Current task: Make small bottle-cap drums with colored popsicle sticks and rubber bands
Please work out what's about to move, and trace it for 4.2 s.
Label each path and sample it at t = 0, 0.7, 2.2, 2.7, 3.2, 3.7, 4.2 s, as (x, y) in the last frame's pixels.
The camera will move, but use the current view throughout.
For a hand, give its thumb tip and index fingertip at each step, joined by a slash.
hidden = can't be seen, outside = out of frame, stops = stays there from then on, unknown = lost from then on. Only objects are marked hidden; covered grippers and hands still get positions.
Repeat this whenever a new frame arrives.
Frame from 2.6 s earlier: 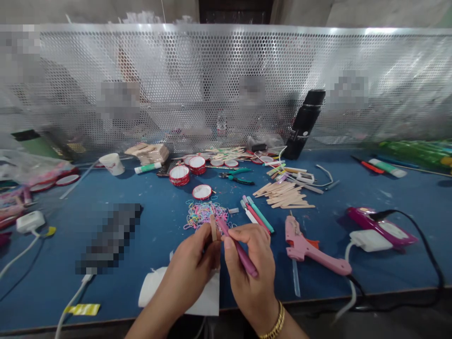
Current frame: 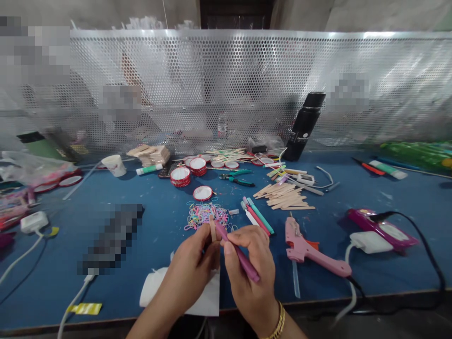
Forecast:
right hand: (231, 244)/(227, 246) (227, 245)/(225, 247) (230, 240)/(227, 237) (233, 245)/(226, 243) stops

